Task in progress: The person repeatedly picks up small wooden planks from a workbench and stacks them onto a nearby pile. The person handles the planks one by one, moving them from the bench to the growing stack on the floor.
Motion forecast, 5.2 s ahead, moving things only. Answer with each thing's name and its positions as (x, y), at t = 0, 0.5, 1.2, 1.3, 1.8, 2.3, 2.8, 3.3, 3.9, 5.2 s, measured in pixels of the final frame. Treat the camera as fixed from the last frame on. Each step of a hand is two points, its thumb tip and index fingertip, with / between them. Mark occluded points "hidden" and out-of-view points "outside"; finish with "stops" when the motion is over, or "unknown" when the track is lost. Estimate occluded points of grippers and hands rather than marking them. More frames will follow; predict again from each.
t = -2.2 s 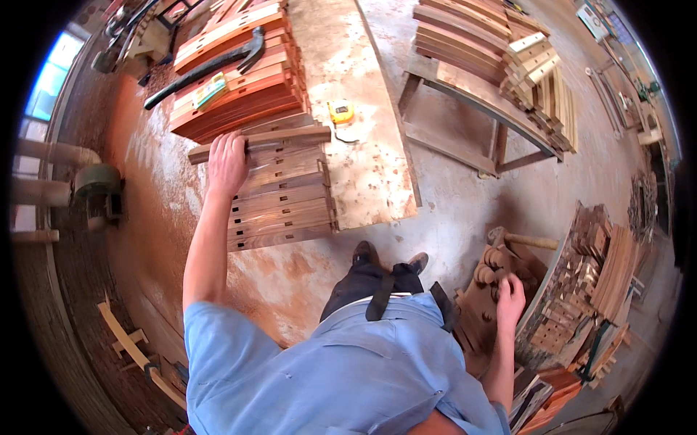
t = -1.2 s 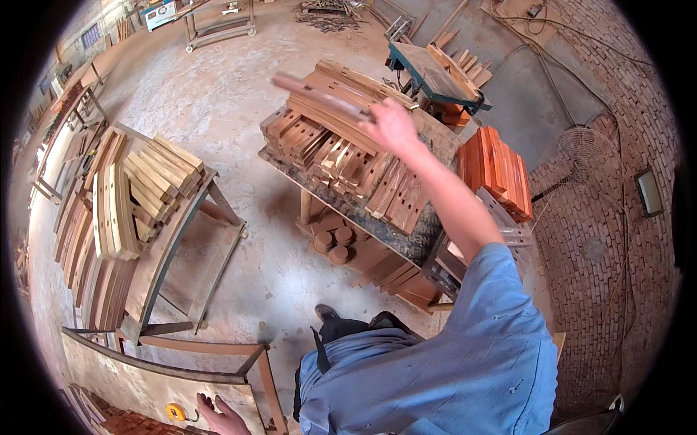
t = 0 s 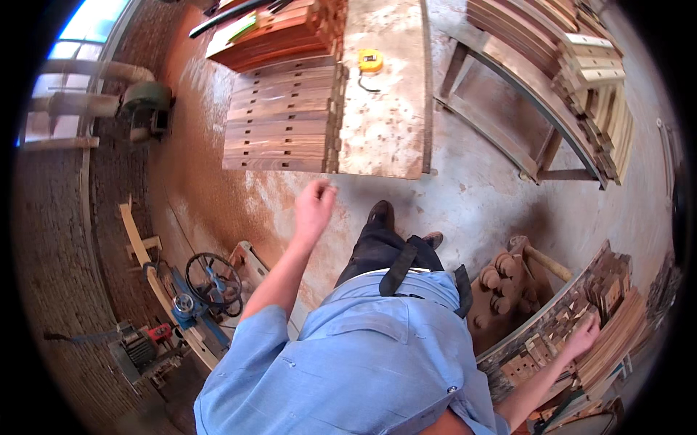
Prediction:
slotted plank with pale edge: (274, 164) (273, 160) (295, 178) (300, 174) (523, 211) (509, 383) (522, 372) hidden hidden hidden
reddish-brown slotted wooden plank: (274, 153) (274, 153) (274, 153) (274, 153) (274, 153) (274, 153) (274, 153) (274, 153) (274, 150) (526, 253)
left hand: (333, 188)/(328, 184) (292, 161)/(299, 168) (336, 202)/(337, 180) (357, 206)/(357, 177) (421, 209)/(428, 196) (428, 174)/(431, 165) (413, 159)/(413, 150) (352, 178)/(351, 173) (303, 153)/(304, 164) (394, 191)/(399, 192)
right hand: (592, 316)/(596, 317) (505, 258)/(508, 255) (385, 223)/(392, 196) (371, 223)/(377, 189) (466, 261)/(479, 245) (503, 356)/(495, 359) (525, 359)/(513, 362) (529, 349)/(525, 344) (420, 206)/(423, 200) (485, 285)/(472, 269)

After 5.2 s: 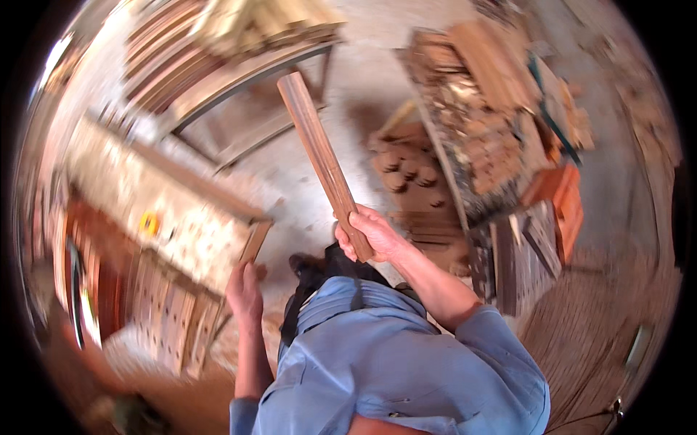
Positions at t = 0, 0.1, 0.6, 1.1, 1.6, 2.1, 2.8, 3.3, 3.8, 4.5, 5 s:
reddish-brown slotted wooden plank: (325, 165) (391, 156) (499, 180) (516, 171) (524, 164) (498, 140) (498, 117) (494, 100) (499, 53) (487, 56) hidden
left hand: (248, 265)/(253, 260) (256, 262)/(262, 256) (263, 230)/(265, 226) (267, 231)/(268, 229) (266, 234)/(268, 232) (264, 237)/(265, 234) (263, 240)/(265, 237) (266, 237)/(267, 234) (264, 239)/(264, 238) (239, 280)/(243, 284) (221, 319)/(212, 316)
right hand: (352, 213)/(335, 219) (405, 199)/(376, 209) (492, 198)/(477, 193) (500, 192)/(491, 187) (506, 186)/(503, 181) (487, 193)/(506, 189) (503, 145)/(482, 142) (506, 117)/(485, 115) (511, 80)/(518, 83) (508, 75)/(511, 77) (465, 101)/(468, 98)

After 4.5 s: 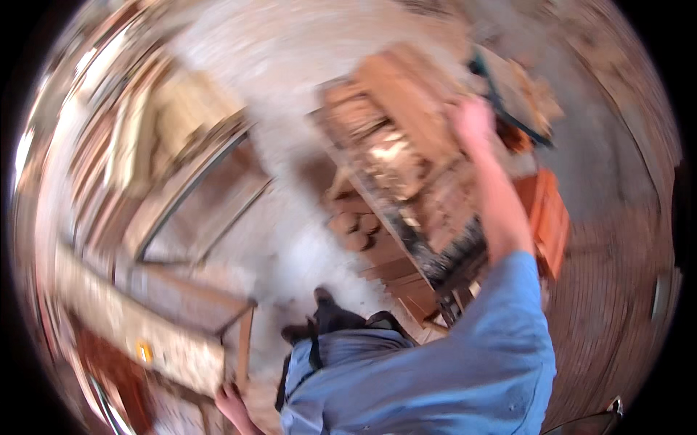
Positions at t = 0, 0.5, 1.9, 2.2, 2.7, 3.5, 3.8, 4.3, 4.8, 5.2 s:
slotted plank with pale streak: hidden (211, 426) (217, 371) (252, 309) (451, 217) hidden hidden hidden hidden hidden
tan slotted wooden plank: hidden (187, 433) (187, 433) (187, 433) (187, 433) (187, 433) (187, 433) (188, 423) outside (178, 414)
left hand: (227, 386)/(231, 387) (223, 413)/(216, 412) (164, 405)/(155, 395) (177, 384)/(175, 377) (207, 363)/(205, 355) (212, 382)/(209, 378) (225, 402)/(221, 401) outside outside (182, 411)/(164, 407)
right hand: (452, 110)/(457, 110) (403, 167)/(407, 157) (246, 386)/(249, 373) (276, 335)/(288, 343) (421, 255)/(426, 248) (453, 227)/(452, 233) (413, 232)/(409, 236) (328, 257)/(328, 257) (245, 364)/(226, 348) (241, 389)/(238, 379)

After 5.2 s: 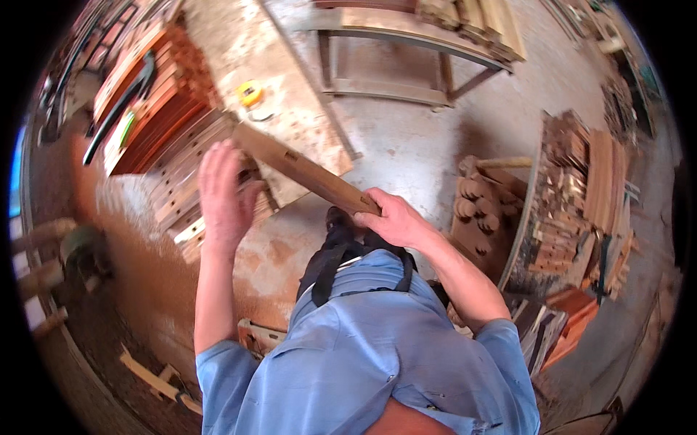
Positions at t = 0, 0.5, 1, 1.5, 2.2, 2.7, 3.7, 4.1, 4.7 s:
tan slotted wooden plank: (305, 171) (477, 167) (595, 175) (613, 180) hidden hidden hidden hidden hidden
brown slotted wooden plank: (196, 196) (196, 196) (196, 196) (196, 196) (196, 196) (195, 189) (362, 127) (487, 150) (541, 148)
left hand: (251, 181)/(242, 155) (315, 183)/(313, 162) (329, 169)/(327, 150) (319, 177)/(311, 161) (216, 229)/(207, 225) (183, 219)/(178, 215) (247, 161)/(230, 133) (305, 165)/(299, 139) (328, 152)/(323, 128)
right hand: (358, 216)/(361, 204) (475, 197)/(449, 207) (576, 212)/(576, 217) (606, 202)/(609, 210) (578, 191)/(581, 193) (498, 185)/(498, 185) (401, 185)/(412, 174) (488, 187)/(465, 185) (519, 195)/(529, 190)

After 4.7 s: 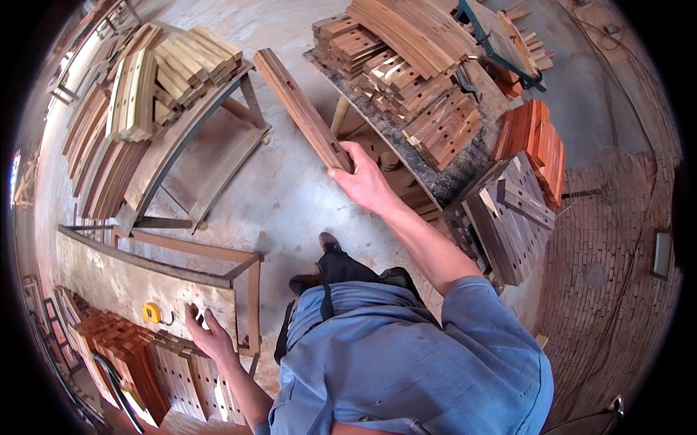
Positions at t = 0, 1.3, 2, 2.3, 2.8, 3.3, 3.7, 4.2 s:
brown slotted wooden plank: (303, 111) (336, 62) (405, 19) (408, 24) stops
left hand: (204, 312)/(187, 304) (211, 297)/(195, 289) (216, 326)/(202, 322) (220, 333)/(206, 331) (227, 337)/(214, 335) (236, 250)/(220, 236) (305, 116)/(294, 100) (392, 48)/(382, 54)
right hand: (332, 171)/(340, 149) (376, 110)/(385, 94) (431, 45)/(439, 39) (454, 51)/(469, 53) (462, 54)/(456, 64) (494, 64)/(476, 70) (474, 70)/(452, 66) (491, 54)/(471, 49)

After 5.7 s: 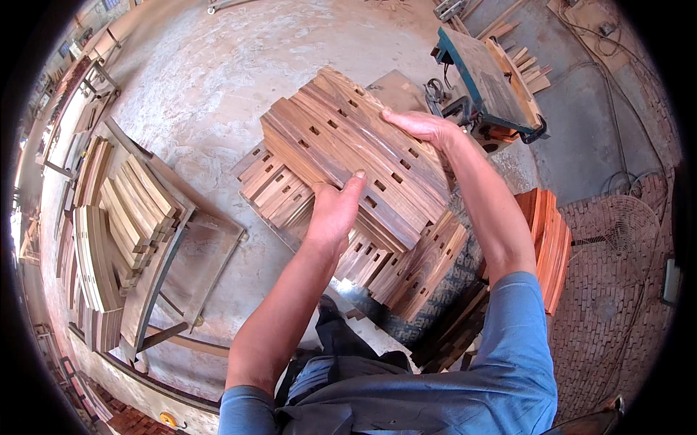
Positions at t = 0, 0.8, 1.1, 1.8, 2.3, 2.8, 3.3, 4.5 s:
light brown slotted wooden plank: hidden hidden hidden outside outside outside outside (221, 384)
left hand: (358, 175)/(345, 169) (258, 333)/(257, 320) (240, 416)/(234, 408) outside outside outside outside outside
right hand: (379, 113)/(377, 128) (324, 115)/(347, 91) (233, 351)/(231, 337) (264, 403)/(264, 393) (283, 406)/(283, 396) (288, 405)/(288, 394) (275, 415)/(272, 405) (246, 399)/(246, 403)

